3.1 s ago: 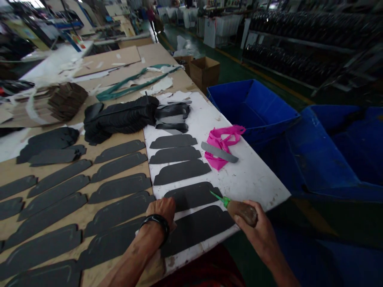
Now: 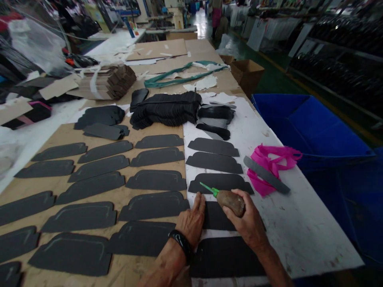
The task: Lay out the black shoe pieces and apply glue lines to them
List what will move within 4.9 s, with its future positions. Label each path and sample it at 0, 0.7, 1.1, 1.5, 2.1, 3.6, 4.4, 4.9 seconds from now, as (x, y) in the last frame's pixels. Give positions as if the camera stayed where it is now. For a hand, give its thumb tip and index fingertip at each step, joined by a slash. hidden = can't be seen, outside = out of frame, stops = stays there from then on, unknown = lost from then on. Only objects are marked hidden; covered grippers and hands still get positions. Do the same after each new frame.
glue squeeze bottle with green nozzle: (230, 202) (224, 200) (223, 197) (225, 198) (227, 194) (273, 206) (277, 212) (276, 206)
left hand: (192, 219)/(204, 198) (193, 221)/(203, 198) (193, 215)/(204, 196) (193, 213)/(203, 197) (193, 213)/(204, 197) (194, 212)/(210, 192) stops
right hand: (227, 207)/(232, 193) (223, 205)/(226, 192) (221, 202)/(224, 188) (222, 201)/(226, 188) (225, 198)/(229, 186) (267, 207)/(276, 199) (272, 213)/(280, 205) (272, 206)/(278, 200)

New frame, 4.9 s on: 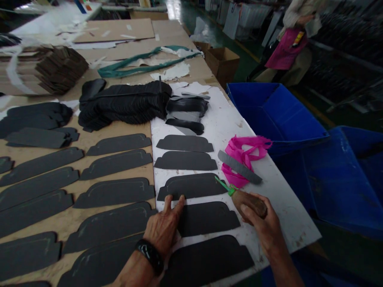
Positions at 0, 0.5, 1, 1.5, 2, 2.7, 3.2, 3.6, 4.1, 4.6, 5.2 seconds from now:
glue squeeze bottle with green nozzle: (248, 203) (253, 206) (238, 179) (236, 172) (223, 170) (190, 167) (188, 166) (189, 164) (204, 163) (221, 164) (231, 166)
white wiping cloth: (177, 237) (177, 236) (173, 233) (172, 229) (166, 202) hidden hidden hidden hidden (170, 198) (171, 197)
left hand: (163, 226)/(183, 197) (170, 217)/(181, 198) (165, 219)/(178, 205) (166, 211)/(175, 208) (161, 200)/(172, 169) (162, 196)/(173, 174) (164, 198)/(173, 174) (162, 190)/(174, 170) (159, 195)/(174, 170) stops
right hand: (243, 205)/(250, 196) (257, 206)/(255, 198) (244, 178)/(241, 173) (241, 168)/(237, 164) (225, 169)/(225, 163) (186, 171)/(190, 160) (185, 170)/(189, 160) (186, 168)/(191, 158) (200, 165)/(205, 157) (217, 166)/(222, 158) (226, 168)/(233, 160)

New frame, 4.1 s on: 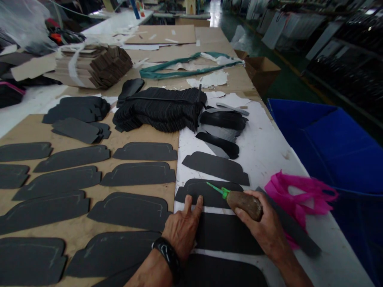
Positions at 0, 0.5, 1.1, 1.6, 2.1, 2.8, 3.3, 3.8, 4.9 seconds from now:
glue squeeze bottle with green nozzle: (243, 205) (267, 212) (282, 220) (288, 231) (289, 230) (289, 227) (292, 257) (290, 226) (223, 175)
white wiping cloth: hidden (194, 241) (194, 240) (195, 240) (194, 238) (191, 243) (207, 234) (180, 209) hidden
left hand: (181, 232)/(200, 198) (178, 230)/(201, 197) (180, 230)/(201, 197) (181, 227)/(201, 197) (181, 229)/(201, 197) (177, 224)/(195, 204) (214, 186)/(219, 184) (186, 172)/(195, 164) (182, 196)/(196, 175)
right hand: (239, 207)/(244, 194) (262, 214)/(268, 201) (276, 221)/(283, 209) (284, 233)/(289, 219) unknown

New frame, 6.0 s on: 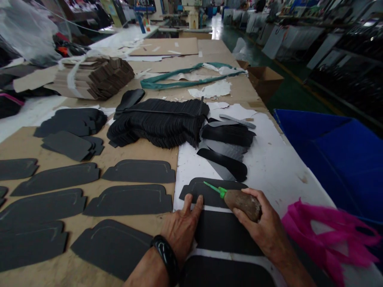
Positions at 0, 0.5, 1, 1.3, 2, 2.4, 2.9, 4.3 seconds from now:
glue squeeze bottle with green nozzle: (241, 204) (265, 211) (286, 219) (295, 223) (302, 241) (329, 252) (327, 252) outside
white wiping cloth: hidden (193, 243) (192, 242) (193, 241) (193, 240) (193, 239) (191, 243) outside
left hand: (180, 228)/(201, 197) (177, 228)/(201, 196) (176, 228)/(201, 196) (176, 224)/(201, 196) (180, 222)/(201, 195) (179, 224)/(201, 196) (175, 226)/(198, 199) outside
right hand: (238, 207)/(243, 192) (260, 214)/(266, 200) (280, 220)/(286, 207) (288, 224)/(295, 211) (294, 244)/(300, 228) (332, 252)/(321, 233) (328, 253)/(318, 233) outside

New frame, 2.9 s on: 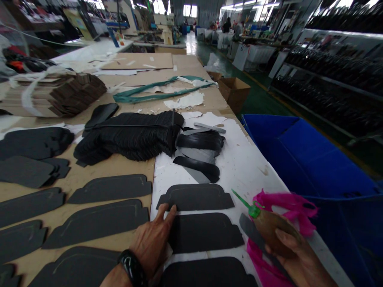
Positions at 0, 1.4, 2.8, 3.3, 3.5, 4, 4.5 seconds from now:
glue squeeze bottle with green nozzle: (276, 230) (302, 286) outside (252, 171) (252, 170) (252, 173) (252, 173)
white wiping cloth: (167, 253) outside outside outside outside (272, 223) (228, 210)
left hand: (150, 239)/(174, 208) outside outside (211, 257)/(207, 240) (194, 243)/(192, 234) (220, 213)/(221, 207) (202, 212)/(206, 204)
right hand: (277, 231)/(272, 217) (311, 286)/(294, 255) outside/(250, 253) (248, 176)/(255, 160) (254, 177)/(264, 161) (270, 232)/(261, 210) (237, 215)/(221, 211)

